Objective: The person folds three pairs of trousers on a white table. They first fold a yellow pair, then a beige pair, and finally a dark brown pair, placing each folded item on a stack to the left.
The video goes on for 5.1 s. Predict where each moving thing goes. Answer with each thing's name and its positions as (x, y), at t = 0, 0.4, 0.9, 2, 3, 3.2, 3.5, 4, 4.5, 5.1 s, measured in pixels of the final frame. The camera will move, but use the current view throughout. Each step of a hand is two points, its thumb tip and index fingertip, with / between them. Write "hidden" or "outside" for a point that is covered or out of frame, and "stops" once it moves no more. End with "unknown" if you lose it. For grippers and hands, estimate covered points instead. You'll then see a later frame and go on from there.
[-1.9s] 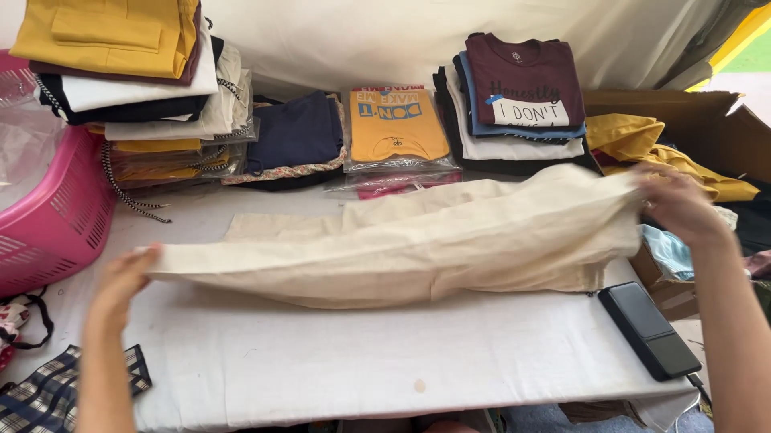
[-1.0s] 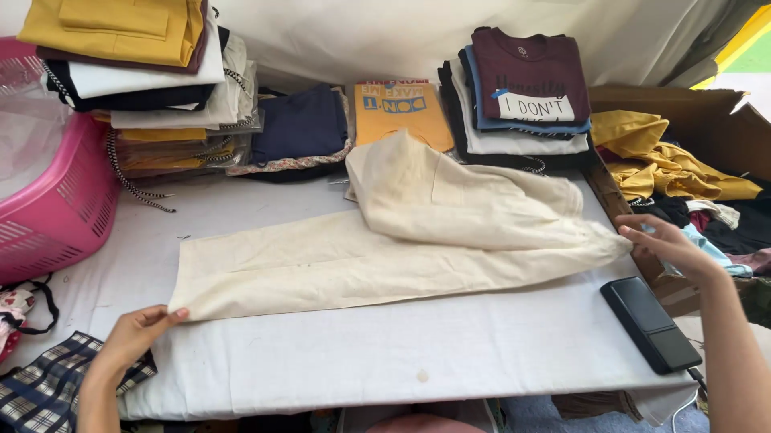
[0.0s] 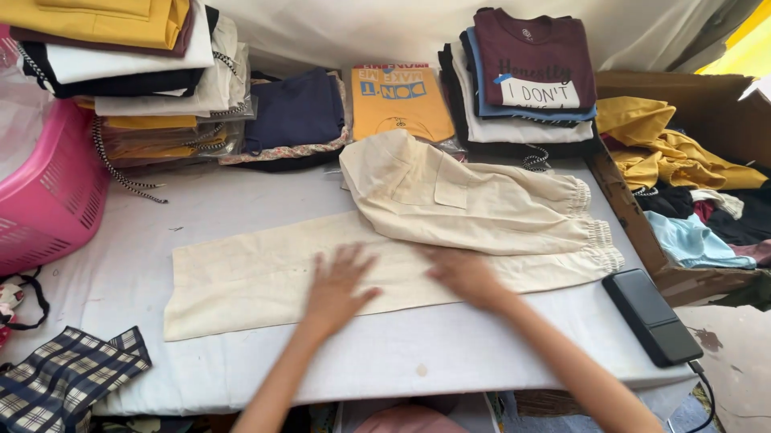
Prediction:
left hand: (371, 291)/(363, 253) (254, 283)/(228, 259) (256, 291)/(240, 261) (197, 263)/(178, 251) (201, 305)/(178, 284) (303, 318)/(292, 279) (143, 317)/(139, 309) (198, 273)/(188, 264) (225, 248)/(217, 232) (296, 207)/(297, 197)
right hand: (433, 271)/(433, 250) (476, 262)/(486, 254) (474, 263)/(484, 252) (474, 317)/(468, 273) (577, 287)/(560, 272) (493, 320)/(484, 279) (521, 328)/(514, 283) (521, 328)/(518, 285) (524, 321)/(518, 281) (587, 236)/(586, 234)

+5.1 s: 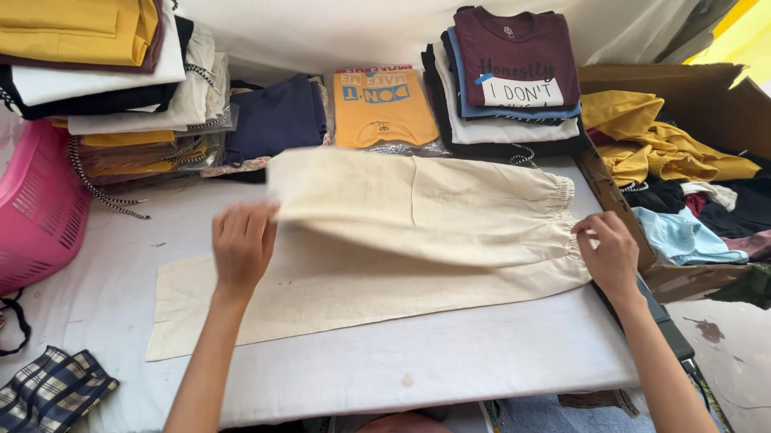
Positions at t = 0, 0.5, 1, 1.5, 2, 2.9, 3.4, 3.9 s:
beige cargo trousers: (404, 247) (398, 261) (395, 260) (397, 263) (393, 273) (392, 277) (391, 268) (385, 261)
left hand: (273, 214)/(273, 204) (254, 253)/(251, 248) (288, 257)/(285, 243) (268, 249)/(273, 236) (205, 301)/(210, 283) (187, 290)/(184, 275) (178, 274)/(174, 272) (173, 260)/(170, 256)
right hand: (574, 232)/(573, 230) (558, 251)/(562, 243) (555, 237)/(556, 230) (576, 253)/(581, 251) (562, 276)/(564, 273) (563, 218)/(558, 209) (483, 190)/(485, 179) (486, 186)/(488, 181)

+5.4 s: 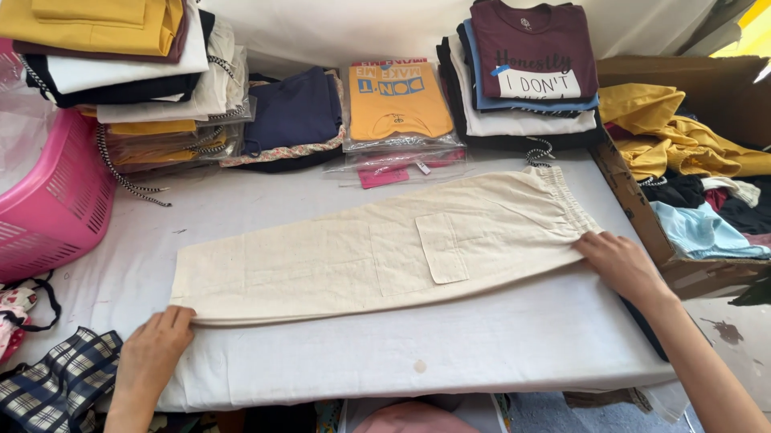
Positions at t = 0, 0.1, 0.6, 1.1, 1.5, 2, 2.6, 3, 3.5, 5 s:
beige cargo trousers: (398, 255) (396, 251) (389, 258) (386, 253) (384, 250) (384, 253) (390, 257) (389, 257) (399, 240) (397, 252)
left hand: (188, 335)/(188, 317) (173, 314)/(162, 302) (65, 295)/(69, 293) unknown
right hand: (580, 266)/(575, 246) (606, 224)/(606, 211) (614, 238)/(629, 219) unknown

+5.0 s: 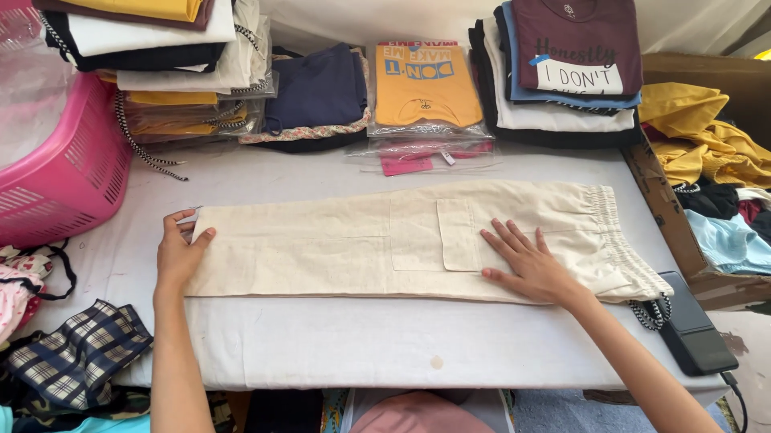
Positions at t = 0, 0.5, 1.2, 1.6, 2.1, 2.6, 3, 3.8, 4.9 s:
beige cargo trousers: (416, 243) (420, 249) (443, 249) (458, 250) (459, 251) (486, 246) (507, 242) (513, 247) (474, 252)
left hand: (213, 230)/(189, 214) (214, 238)/(190, 221) (260, 229)/(226, 189) (329, 245)/(317, 222) (290, 246)/(267, 222) (339, 241)/(313, 210) (392, 234)/(394, 214) (432, 282)/(409, 236) (400, 180)/(394, 168)
right hand: (484, 273)/(483, 230) (379, 290)/(373, 244) (361, 307)/(356, 258) (360, 308)/(355, 257) (359, 310)/(354, 260) (358, 217)/(346, 220) (434, 205)/(432, 198) (483, 230)/(512, 185) (479, 185)/(445, 190)

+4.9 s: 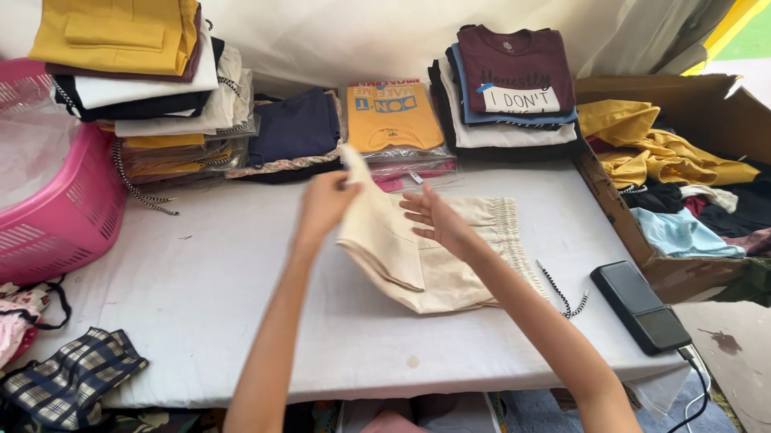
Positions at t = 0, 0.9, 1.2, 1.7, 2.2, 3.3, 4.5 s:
beige cargo trousers: (434, 247) (480, 247) (463, 245) (463, 245) (468, 246) (408, 234) (413, 250)
left hand: (362, 187)/(357, 179) (449, 249)/(415, 213) (468, 253)/(443, 224) (469, 271)/(454, 237) (418, 223)/(405, 218) (384, 307)/(387, 273) (403, 234)/(392, 206)
right hand: (430, 186)/(405, 195) (508, 226)/(525, 207) (478, 211)/(492, 175) (466, 229)/(467, 209) (484, 211)/(511, 196) (441, 294)/(433, 259) (415, 220)/(426, 191)

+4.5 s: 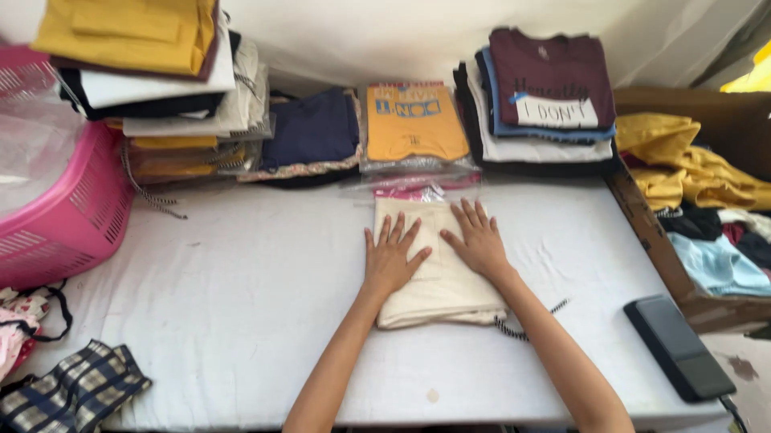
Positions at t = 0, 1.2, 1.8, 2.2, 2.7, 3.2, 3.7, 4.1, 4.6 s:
beige cargo trousers: (438, 265) (449, 284) (264, 215) (286, 240) (196, 233) stops
left hand: (430, 248)/(418, 216) (427, 233)/(434, 213) (238, 298)/(228, 260) (242, 265)/(214, 251) (153, 269)/(111, 256) (227, 232)/(199, 211) (151, 239)/(134, 238) (200, 218)/(176, 196) (226, 221)/(222, 214)
right hand: (442, 232)/(454, 201) (459, 240)/(444, 187) (316, 182)/(327, 178) (317, 233)/(328, 213) (238, 224)/(264, 208) (231, 256)/(240, 213) (229, 288)/(222, 244) (221, 296)/(216, 243) (246, 339)/(227, 301)

